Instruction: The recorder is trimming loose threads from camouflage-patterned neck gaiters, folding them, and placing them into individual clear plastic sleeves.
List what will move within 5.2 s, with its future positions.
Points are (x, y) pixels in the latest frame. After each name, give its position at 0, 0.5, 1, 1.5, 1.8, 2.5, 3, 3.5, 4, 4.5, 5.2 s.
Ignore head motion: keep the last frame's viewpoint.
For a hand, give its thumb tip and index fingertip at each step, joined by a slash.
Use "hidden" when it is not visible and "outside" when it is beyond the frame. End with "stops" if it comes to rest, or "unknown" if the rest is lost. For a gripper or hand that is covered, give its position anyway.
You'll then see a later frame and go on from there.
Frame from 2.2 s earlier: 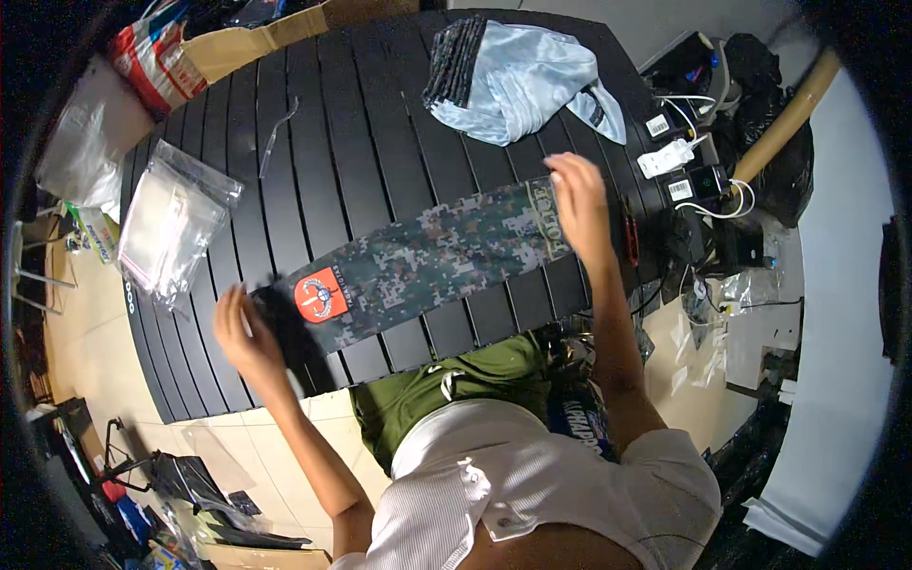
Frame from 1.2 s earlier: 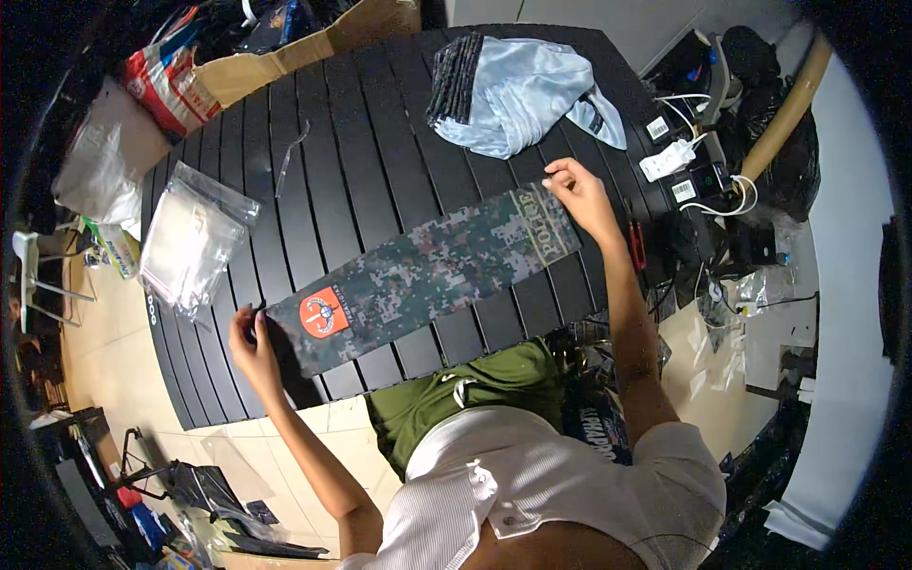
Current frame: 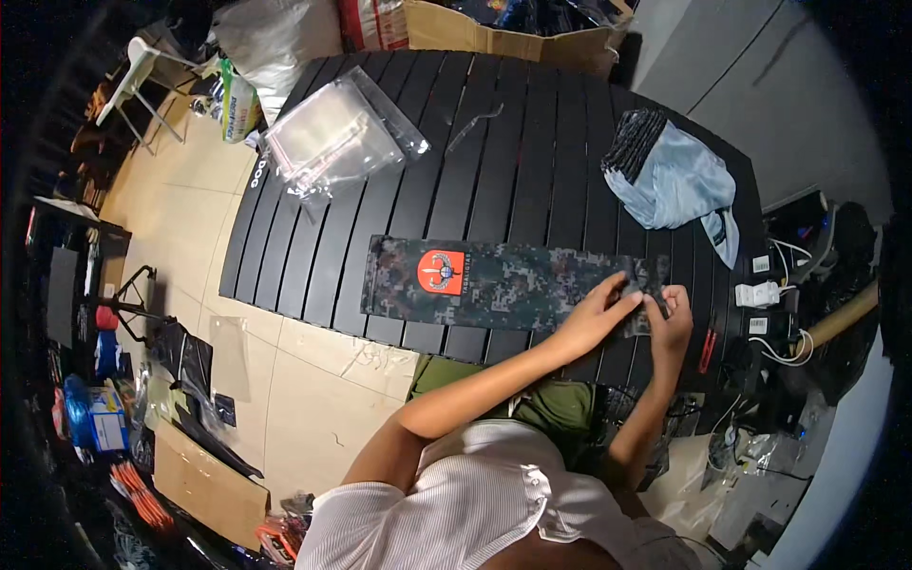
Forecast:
camouflage fabric gaiter with POLICE print: (516, 285) (691, 296) (534, 261) (544, 285) (544, 284) (477, 273) (474, 276) (469, 278) (481, 274) (490, 279) (499, 256)
left hand: (630, 296)/(626, 284) (726, 247)/(733, 231) (386, 231)/(395, 228) (375, 260)/(372, 240) (384, 280)/(388, 251) (523, 260)/(537, 265) (405, 257)/(423, 261) (399, 277)/(391, 251) (460, 282)/(441, 243) (479, 381)/(499, 345) (460, 243)/(459, 236)
right hand: (649, 297)/(660, 299) (629, 309)/(565, 282) (684, 287)/(667, 266) (673, 306)/(659, 291) (674, 306)/(662, 290) (509, 352)/(523, 304) (584, 343)/(599, 301) (568, 330)/(575, 291) (515, 336)/(534, 272) (522, 400)/(516, 355) (536, 234)/(536, 239)

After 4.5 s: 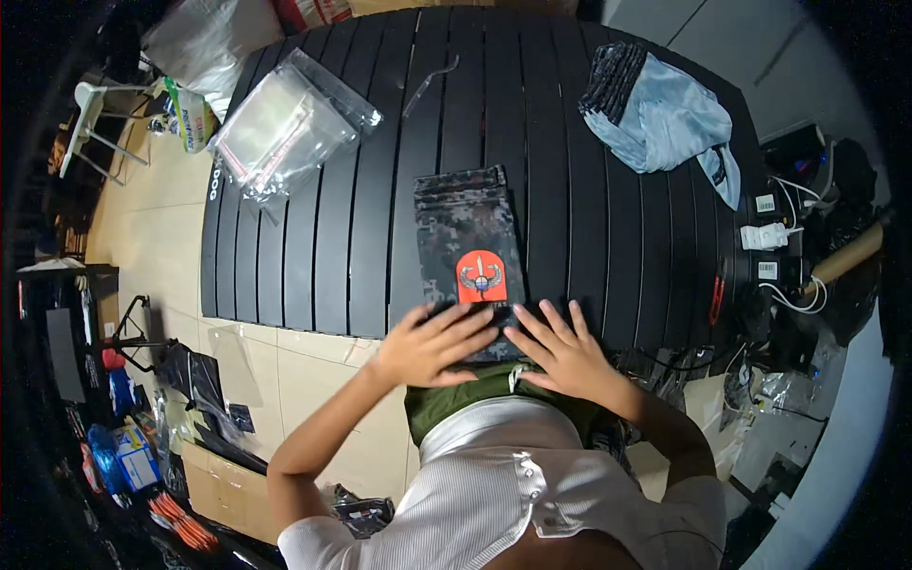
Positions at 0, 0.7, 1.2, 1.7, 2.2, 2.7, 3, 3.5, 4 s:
camouflage fabric gaiter with POLICE print: (469, 256) (478, 230) (483, 228) (507, 186) (505, 179) stops
left hand: (476, 362)/(491, 322) (431, 218)/(431, 210) (439, 203)/(433, 185) (460, 214)/(467, 193) (464, 234)/(474, 213) (439, 219)/(439, 201) (339, 181)/(320, 165) (298, 182)/(291, 170) (310, 182)/(298, 168)
right hand: (525, 375)/(511, 330) (515, 196)/(517, 201) (497, 203)/(489, 167) (558, 199)/(539, 174) (546, 237)/(544, 216) (545, 236)/(545, 205) (492, 266)/(478, 233) (410, 258)/(381, 245) (284, 193)/(266, 166)

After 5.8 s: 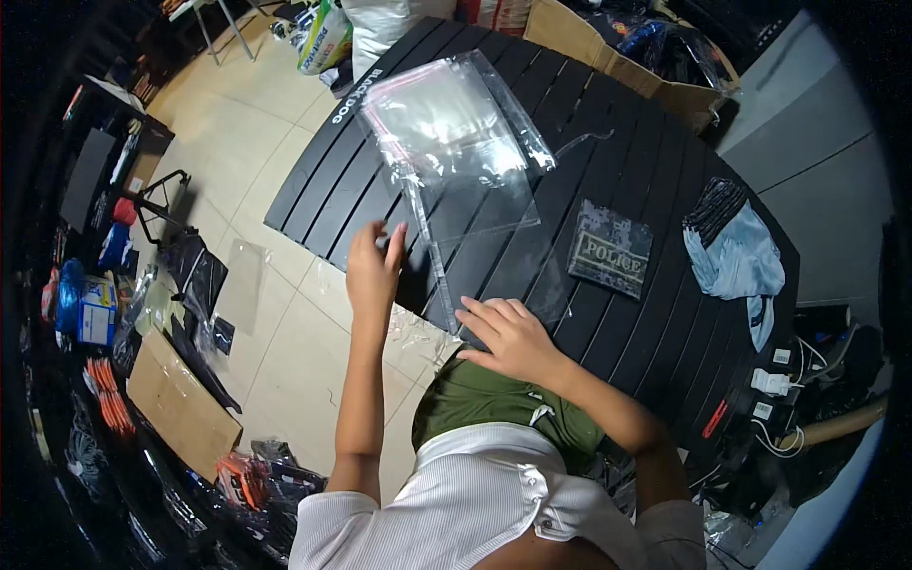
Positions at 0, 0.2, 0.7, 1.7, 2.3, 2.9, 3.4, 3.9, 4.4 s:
camouflage fabric gaiter with POLICE print: (610, 249) (610, 249) (610, 249) (610, 249) (610, 249) (641, 250) (630, 254) (656, 285) (640, 281)
clear plastic sleeve: (506, 282) (491, 292) (471, 301) (558, 216) (560, 214) (553, 187) (598, 153) (622, 197) (638, 225)
left hand: (410, 229)/(393, 221) (432, 296)/(415, 280) (446, 313)/(442, 281) (567, 298)/(584, 278) (542, 268)/(556, 259) (534, 196)/(550, 179) (587, 158)/(598, 141) (606, 197)/(629, 176) (603, 240)/(643, 215)
right hand: (471, 345)/(467, 318) (461, 355)/(450, 328) (489, 350)/(462, 334) (551, 278)/(556, 246) (534, 300)/(537, 273) (624, 304)/(630, 286) (642, 250)/(666, 265) (678, 293)/(663, 280) (662, 277)/(648, 266)

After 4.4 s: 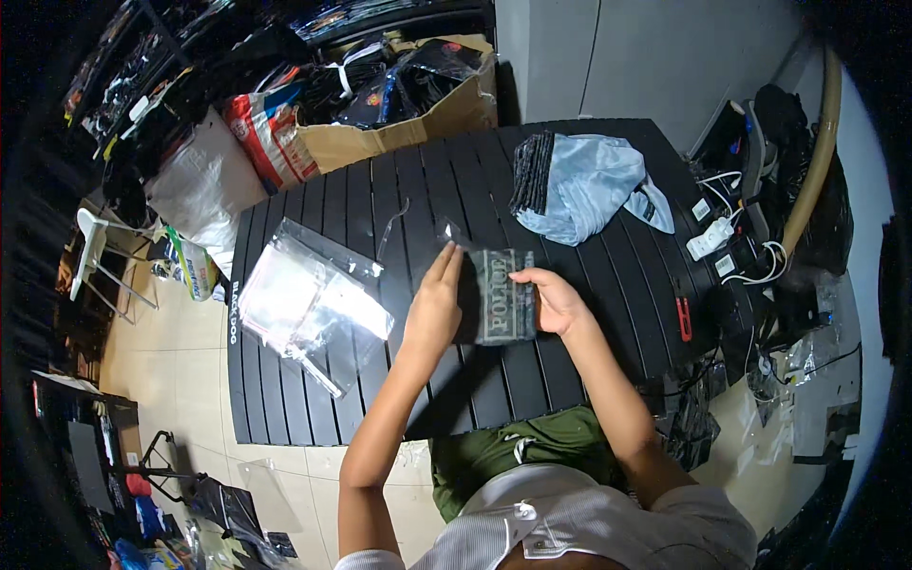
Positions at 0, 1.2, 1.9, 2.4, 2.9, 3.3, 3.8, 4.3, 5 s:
camouflage fabric gaiter with POLICE print: (496, 296) (479, 257) (487, 273) (508, 271) (512, 296) (492, 328) (497, 333) (504, 337) (500, 355)
clear plastic sleeve: (459, 259) (469, 245) (485, 266) (507, 258) (510, 291) (490, 326) (494, 331) (507, 338) (507, 361)
left hand: (443, 294)/(455, 249) (493, 317)/(506, 261) (498, 328)/(517, 282) (519, 337)/(544, 285) (513, 395)/(457, 344) (442, 333)/(448, 306) (456, 344)/(462, 320) (472, 357)/(485, 342) (464, 366)/(488, 352)
right hand: (516, 275)/(498, 277) (518, 277)/(495, 265) (512, 286)/(491, 282) (528, 300)/(505, 288) (528, 323)/(504, 297) (516, 362)/(487, 319) (528, 358)/(501, 325) (539, 363)/(527, 339) (563, 364)/(564, 314)

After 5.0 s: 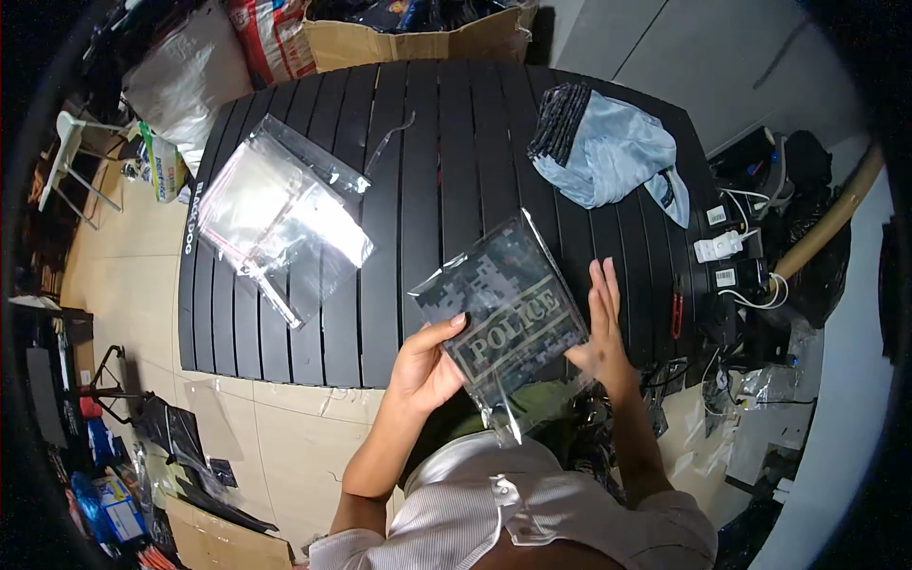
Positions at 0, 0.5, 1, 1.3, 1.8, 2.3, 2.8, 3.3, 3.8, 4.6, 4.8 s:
camouflage fabric gaiter with POLICE print: (502, 313) (528, 326) (520, 326) (519, 331) (520, 336) (517, 318) (505, 336) (504, 341) (512, 336) (511, 320) (511, 320)
clear plastic sleeve: (504, 321) (526, 312) (516, 318) (515, 324) (516, 329) (511, 315) (503, 328) (502, 336) (512, 333) (499, 296) (499, 296)
thin clear adhesive backing strip: hidden hidden hidden hidden hidden hidden hidden hidden hidden (481, 326) (457, 321)
left hand: (455, 318)/(484, 305) (341, 328)/(329, 298) (494, 293)/(487, 277) (491, 293)/(483, 286) (493, 292)/(475, 291) (509, 317)/(491, 279) (469, 294)/(458, 289) (472, 292)/(469, 287) (475, 293)/(475, 293) (475, 322)/(477, 307) (382, 298)/(369, 274)
right hand: (558, 334)/(579, 283) (559, 302)/(559, 287) (544, 284)/(540, 274) (536, 285)/(542, 284) (532, 287)/(539, 287) (519, 315)/(520, 274) (521, 298)/(518, 287) (487, 286)/(485, 273) (503, 276)/(507, 273) (515, 313)/(511, 305) (562, 265)/(561, 248)

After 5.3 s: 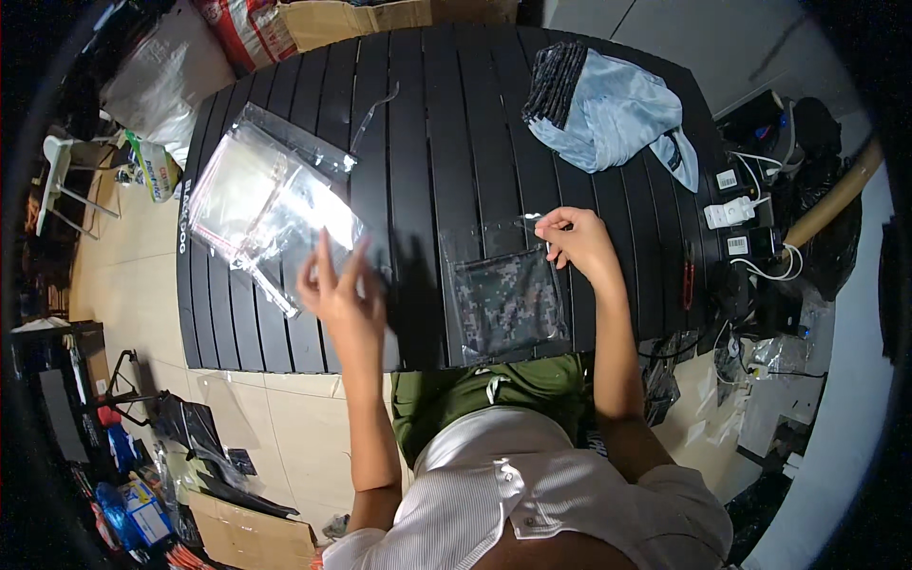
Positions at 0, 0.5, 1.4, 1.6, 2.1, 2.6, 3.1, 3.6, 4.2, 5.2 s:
camouflage fabric gaiter with POLICE print: (509, 301) (512, 298) (510, 285) (512, 287) (510, 290) (505, 292) (493, 301) (492, 311) (499, 274) (502, 239)
clear plastic sleeve: (506, 291) (510, 290) (508, 287) (510, 289) (508, 292) (504, 294) (498, 297) (498, 305) (505, 267) (501, 243)
thin clear adhesive backing strip: (403, 281) (353, 270) stops
left hand: (361, 271)/(365, 241) (446, 239)/(448, 241) (443, 255)/(446, 252) (442, 262)/(445, 258) (447, 269)/(443, 264) (441, 272)/(431, 272) (443, 282)/(453, 262) (497, 260)/(481, 222) (474, 268)/(481, 243) (485, 245)/(480, 206)
right hand: (540, 230)/(541, 225) (551, 227)/(546, 228) (560, 244)/(555, 238) (562, 250)/(557, 244) (563, 258)/(559, 254) (563, 270)/(555, 262) (573, 276)/(557, 262) (532, 259)/(539, 215) (568, 266)/(567, 246) unknown

